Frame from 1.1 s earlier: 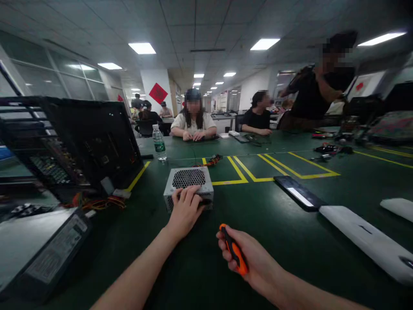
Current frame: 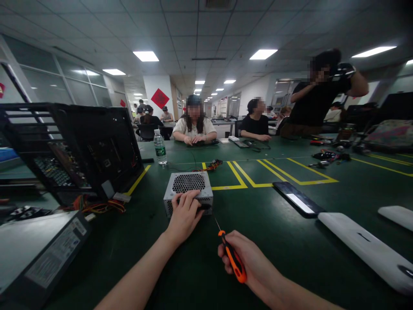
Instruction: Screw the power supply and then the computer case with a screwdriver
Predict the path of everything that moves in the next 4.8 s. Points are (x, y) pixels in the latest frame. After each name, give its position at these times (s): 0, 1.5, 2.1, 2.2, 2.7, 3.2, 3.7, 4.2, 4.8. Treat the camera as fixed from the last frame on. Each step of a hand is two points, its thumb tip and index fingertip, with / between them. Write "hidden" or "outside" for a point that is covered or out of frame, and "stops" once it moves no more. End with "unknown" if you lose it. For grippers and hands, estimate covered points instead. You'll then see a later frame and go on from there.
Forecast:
orange and black screwdriver: (231, 254) (229, 256) (231, 252) (228, 254) (225, 256) (232, 254) (232, 255) (232, 244) (229, 246)
left hand: (201, 210)/(200, 208) (200, 210)/(200, 208) (201, 210)/(200, 208) (200, 209)/(200, 208) (201, 210)/(200, 208) (201, 210)/(200, 208) (200, 210)/(200, 208) (199, 210)/(199, 204) (201, 210)/(203, 193)
right hand: (226, 234)/(225, 239) (224, 234)/(217, 241) (221, 231)/(222, 239) (221, 231)/(219, 239) (219, 238)/(215, 241) (219, 233)/(224, 239) (221, 233)/(222, 238) (224, 241)/(228, 236) (229, 253)/(221, 240)

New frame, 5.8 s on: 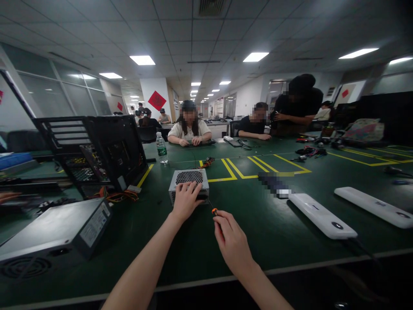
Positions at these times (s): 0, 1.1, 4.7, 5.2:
orange and black screwdriver: (216, 214) (226, 240) (225, 242) (224, 243)
left hand: (201, 199)/(203, 185) (204, 208)/(205, 192) unknown
right hand: (219, 226)/(212, 220) (226, 249)/(222, 237) (224, 251)/(218, 241) (224, 249)/(218, 241)

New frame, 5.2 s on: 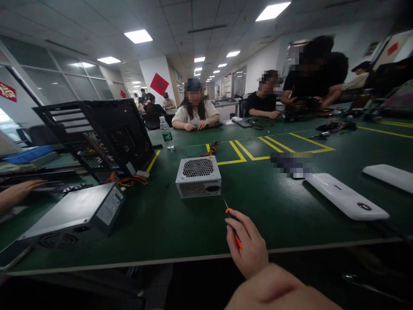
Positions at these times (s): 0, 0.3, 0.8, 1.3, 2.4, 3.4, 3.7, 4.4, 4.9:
right hand: (232, 230)/(226, 222) (233, 231)/(227, 221) (236, 228)/(231, 213) (227, 232)/(229, 217) (232, 233)/(227, 214) (230, 217)/(232, 217) (231, 212)/(230, 216) (230, 213)/(225, 215) (232, 216)/(223, 215)

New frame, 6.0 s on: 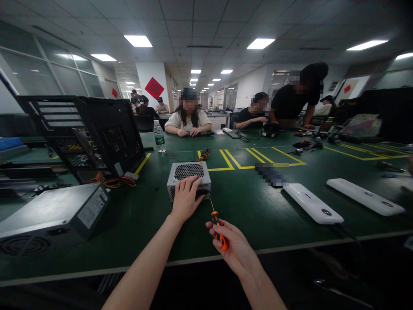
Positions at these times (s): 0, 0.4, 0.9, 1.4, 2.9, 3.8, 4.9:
left hand: (201, 194)/(203, 180) (201, 194)/(203, 180) (201, 194)/(203, 180) (202, 194)/(203, 180) (201, 194)/(203, 180) (201, 195)/(203, 180) (200, 195)/(201, 191)

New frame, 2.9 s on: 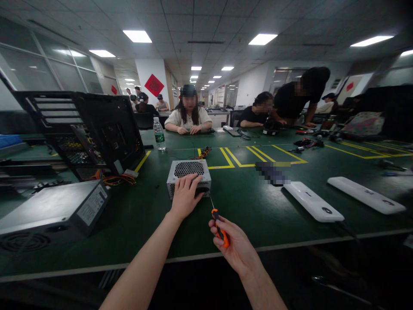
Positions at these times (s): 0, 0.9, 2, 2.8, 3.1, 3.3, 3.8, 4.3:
left hand: (201, 192)/(202, 177) (201, 192)/(202, 177) (200, 192)/(200, 189) stops

